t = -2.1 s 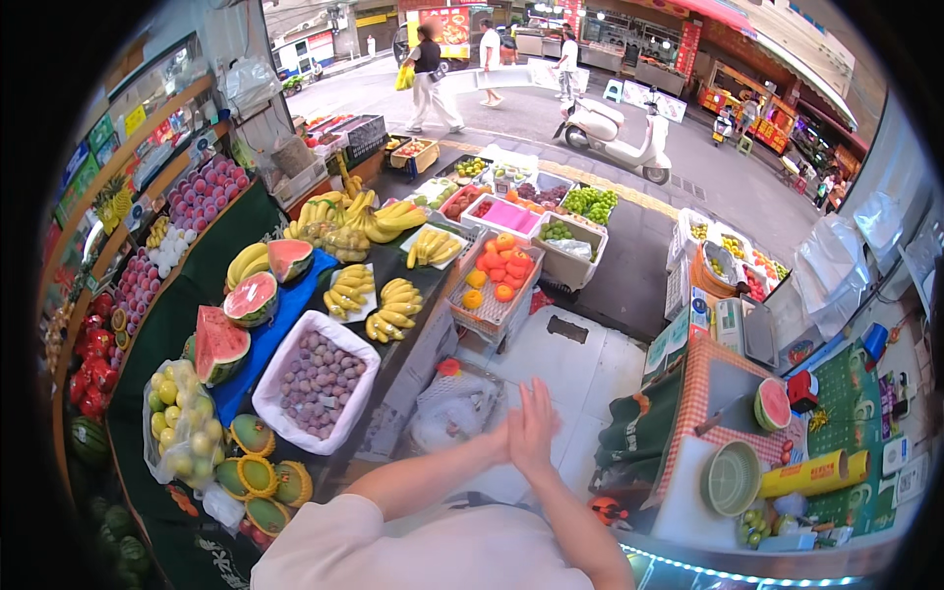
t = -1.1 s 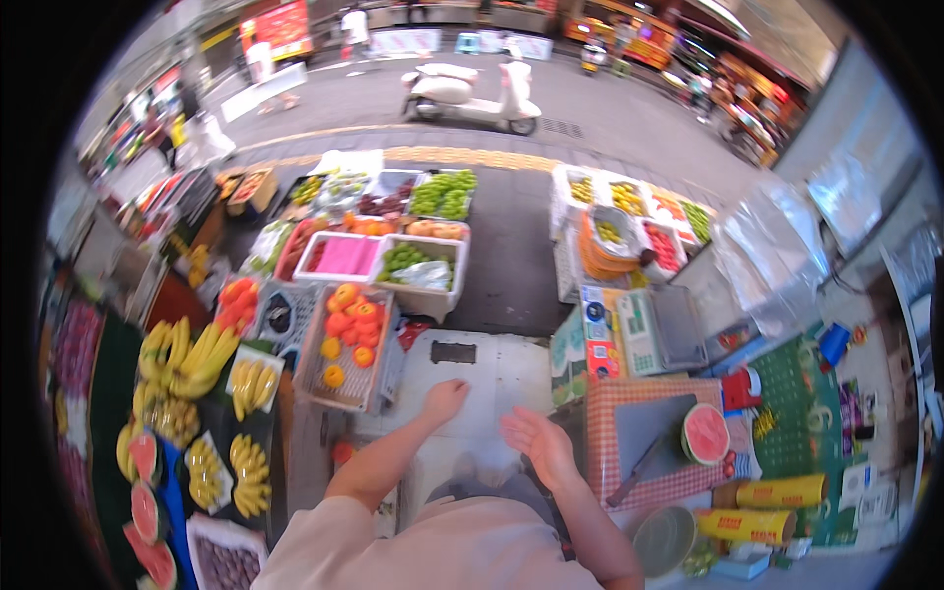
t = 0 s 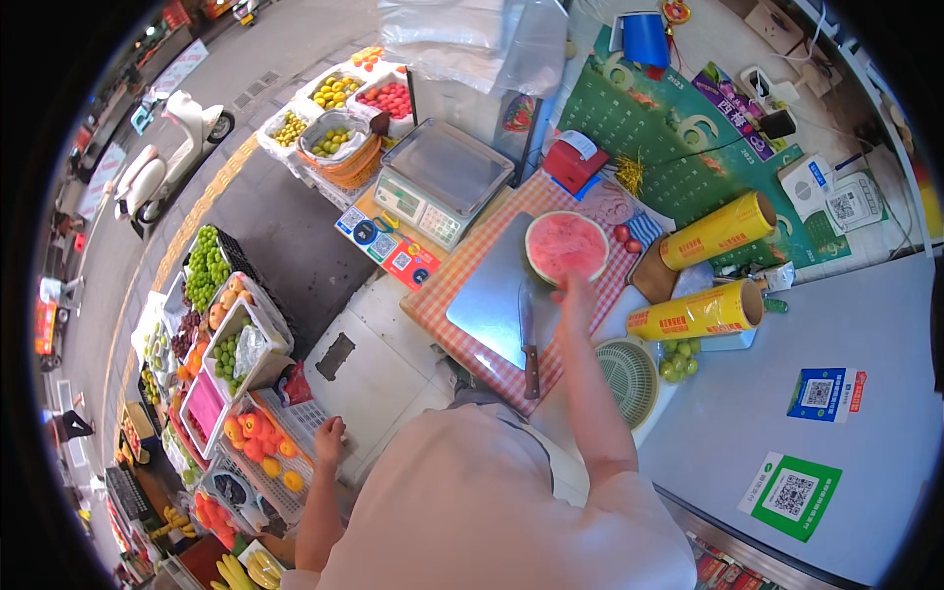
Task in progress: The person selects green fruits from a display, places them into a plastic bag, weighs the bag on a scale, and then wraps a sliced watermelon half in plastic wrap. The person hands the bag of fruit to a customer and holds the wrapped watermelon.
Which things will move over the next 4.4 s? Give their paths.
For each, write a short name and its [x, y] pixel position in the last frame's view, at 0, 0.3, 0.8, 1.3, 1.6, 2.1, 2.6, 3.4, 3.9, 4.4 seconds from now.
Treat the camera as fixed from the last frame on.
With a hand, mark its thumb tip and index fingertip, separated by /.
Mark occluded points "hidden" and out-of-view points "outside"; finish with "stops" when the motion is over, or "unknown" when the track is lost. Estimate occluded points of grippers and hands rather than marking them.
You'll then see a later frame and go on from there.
watermelon half: [566, 248] [572, 253] [536, 269] [537, 262] [533, 265] [531, 262] [532, 263] [533, 269] [549, 266] [549, 266]
kitchen knife with wooden handle: [528, 342] [528, 342] [528, 342] [525, 339] [562, 356] [569, 302] [557, 320] [571, 315] [506, 299] [499, 326]
left hand: [337, 421]/[340, 421] [364, 383]/[365, 384] [415, 368]/[417, 369] [451, 262]/[461, 273] [492, 226]/[515, 236] [503, 224]/[528, 236] [503, 229]/[527, 236] [495, 223]/[506, 229] [493, 250]/[521, 263] [326, 430]/[326, 424]
right hand: [575, 271]/[563, 273] [629, 230]/[613, 234] [563, 206]/[550, 223] [526, 367]/[539, 359] [542, 372]/[538, 377] [565, 305]/[551, 318] [549, 316]/[537, 333] [582, 309]/[558, 334] [518, 277]/[500, 320] [500, 343]/[512, 336]

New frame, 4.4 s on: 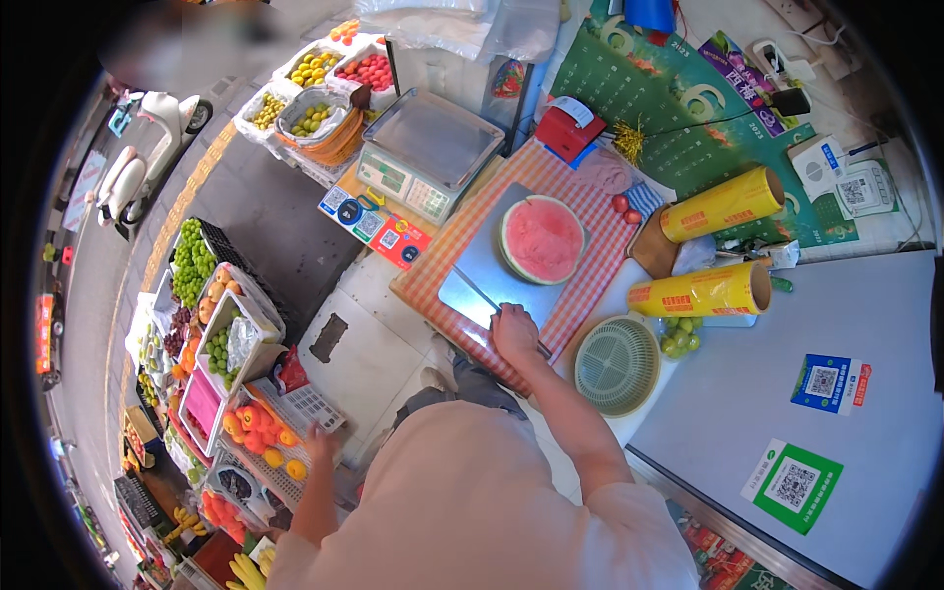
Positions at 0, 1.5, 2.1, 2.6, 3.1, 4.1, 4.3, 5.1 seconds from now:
watermelon half: [541, 239] [541, 239] [524, 215] [508, 218] [501, 281] [484, 280] [484, 280] hidden
kitchen knife with wooden handle: [491, 304] [586, 213] [611, 193] [605, 191] hidden hidden hidden hidden
left hand: [322, 419]/[321, 413] [459, 280]/[467, 284] [472, 219]/[481, 206] [451, 222]/[469, 215] [462, 256]/[496, 269] [334, 408]/[345, 407] [320, 431]/[331, 430] [236, 429]/[239, 436]
right hand: [493, 321]/[505, 313] [573, 237]/[578, 242] [585, 208]/[569, 201] [571, 215]/[563, 206] [554, 259]/[544, 262] [496, 270]/[503, 252] [488, 259]/[497, 240] [386, 87]/[407, 64]

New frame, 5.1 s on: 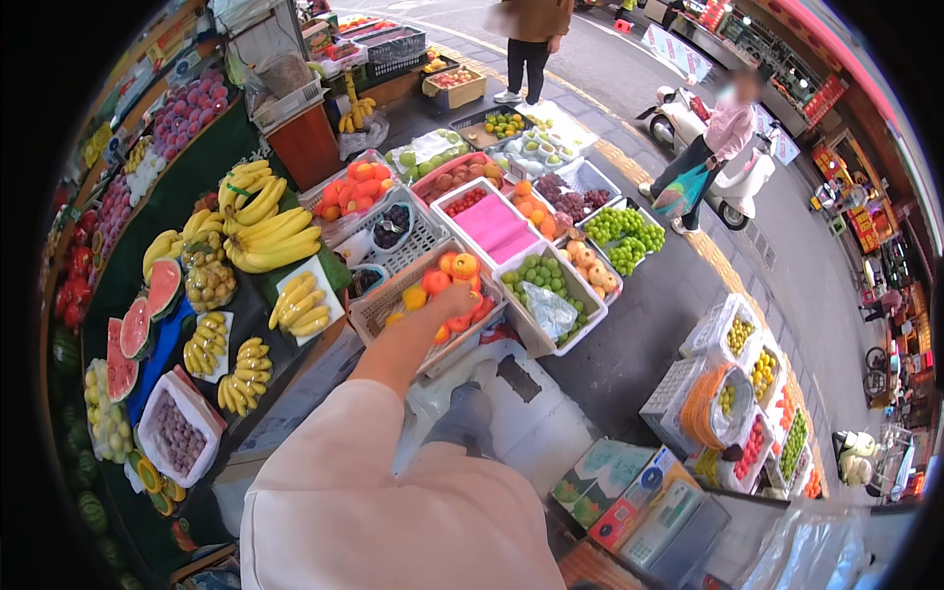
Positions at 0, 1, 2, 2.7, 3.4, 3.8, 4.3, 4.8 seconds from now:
left hand: [474, 302]/[462, 296] [553, 156]/[544, 149] [488, 184]/[481, 178] [472, 198]/[465, 196] [431, 390]/[421, 391] [410, 388]/[410, 384] [427, 401]/[426, 399] [455, 416]/[452, 412]
right hand: [742, 587]/outside [684, 534]/[689, 538] [649, 510]/[654, 517] [640, 479]/[641, 479] [614, 519]/[620, 513] [614, 500]/[617, 498] [595, 546]/[600, 542] [632, 535]/[636, 530]

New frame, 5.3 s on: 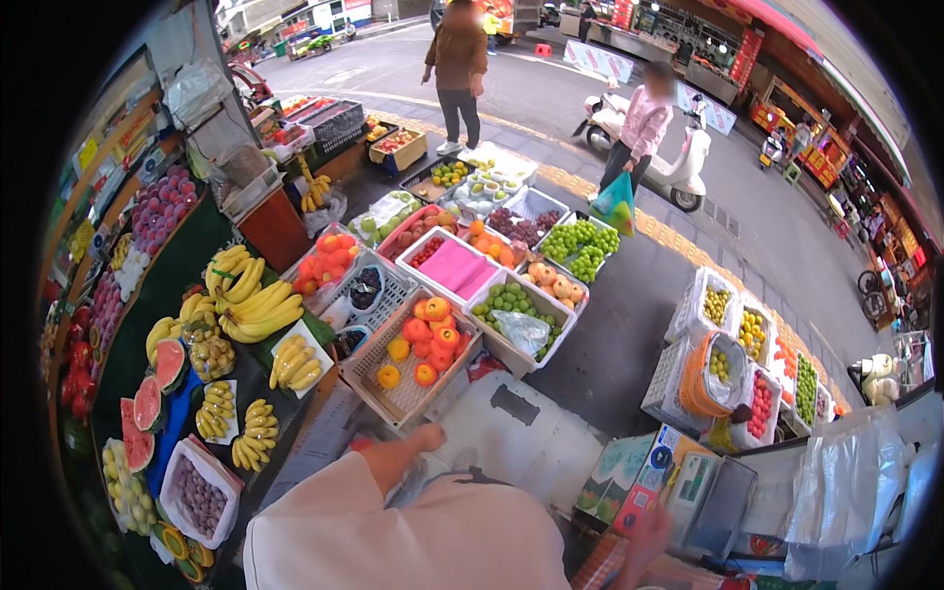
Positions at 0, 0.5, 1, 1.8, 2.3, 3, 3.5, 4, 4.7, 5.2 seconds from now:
yellow plastic wrap roll: hidden outside outside hidden hidden [705, 458] [672, 475] [646, 450] [608, 325] [603, 335]
left hand: [445, 437]/[442, 435] [466, 428]/[465, 427] [476, 420]/[476, 421] [486, 414]/[484, 411] [473, 311]/[467, 299] [578, 357]/[614, 369] [579, 454]/[602, 468] [440, 305]/[430, 300] [442, 242]/[430, 237] [444, 236]/[434, 235]
right hand: [655, 512]/[662, 505] outside unknown

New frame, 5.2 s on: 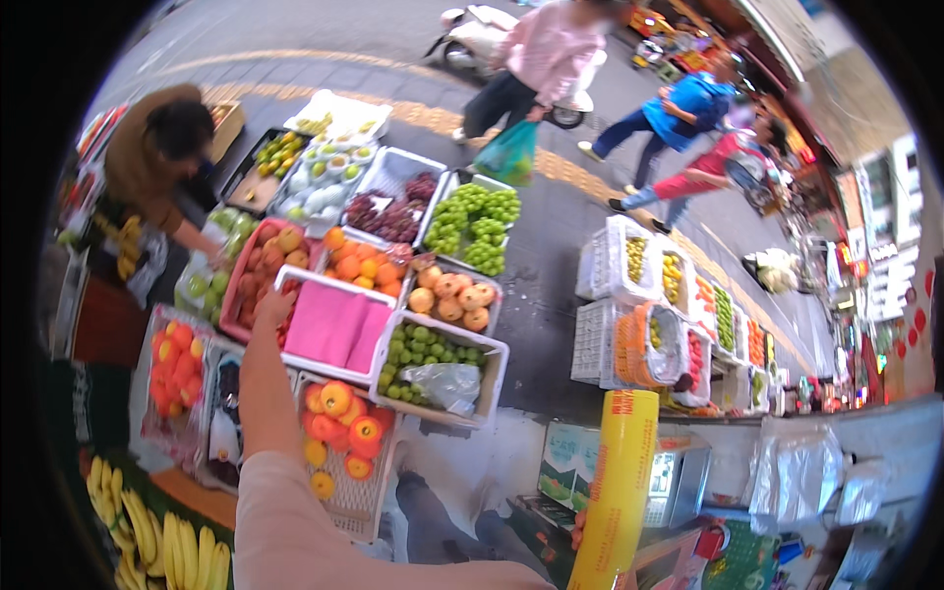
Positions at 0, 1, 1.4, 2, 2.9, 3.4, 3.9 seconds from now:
yellow plastic wrap roll: [617, 490] [674, 572] outside outside [725, 535] [738, 505] [721, 497]
left hand: [293, 292]/[278, 289] [634, 570]/[628, 561] outside outside [659, 548]/[655, 555] [560, 498]/[556, 500] [432, 415]/[425, 415]
right hand: [642, 513]/[596, 492] [688, 518]/[647, 514] [650, 556]/[603, 561] [614, 576]/[561, 576] [705, 506]/[685, 499] [708, 490]/[714, 498] [701, 509]/[710, 515]

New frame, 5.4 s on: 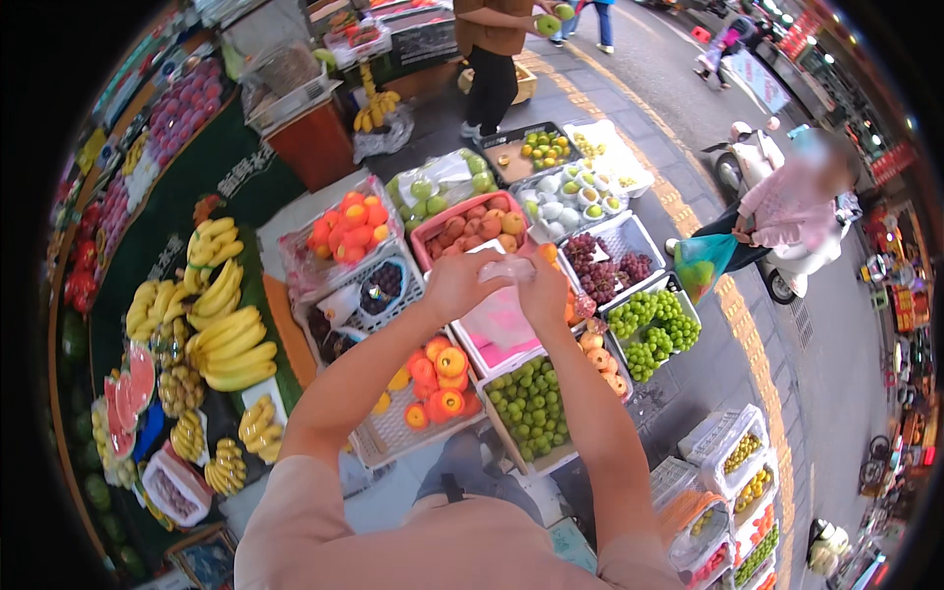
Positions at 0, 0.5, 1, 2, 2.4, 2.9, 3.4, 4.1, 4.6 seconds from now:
clear plastic bag: [501, 302] [560, 167] [581, 375] [668, 338] [684, 293] [693, 258] [695, 251] [615, 344] [518, 420]
round green fruit: [547, 25] [547, 25] [547, 25] [547, 25] [547, 25] [547, 25] [700, 261] hidden hidden
round green fruit: [563, 12] [563, 12] [563, 12] [563, 12] [563, 12] [563, 12] [723, 275] hidden hidden
left hand: [486, 266]/[484, 254] [475, 225]/[478, 209] [538, 305]/[549, 306] [657, 245]/[663, 252] [683, 211]/[682, 217] [693, 188]/[695, 194] [685, 194]/[686, 202] [656, 342]/[650, 344] [563, 441]/[567, 424]
right hand: [524, 273]/[541, 246] [649, 268]/[659, 247] [671, 392]/[668, 399] [756, 367]/[751, 360] [765, 303]/[764, 301] [763, 252]/[759, 248] [759, 255]/[752, 251] [664, 337]/[649, 340] [572, 426]/[558, 425]

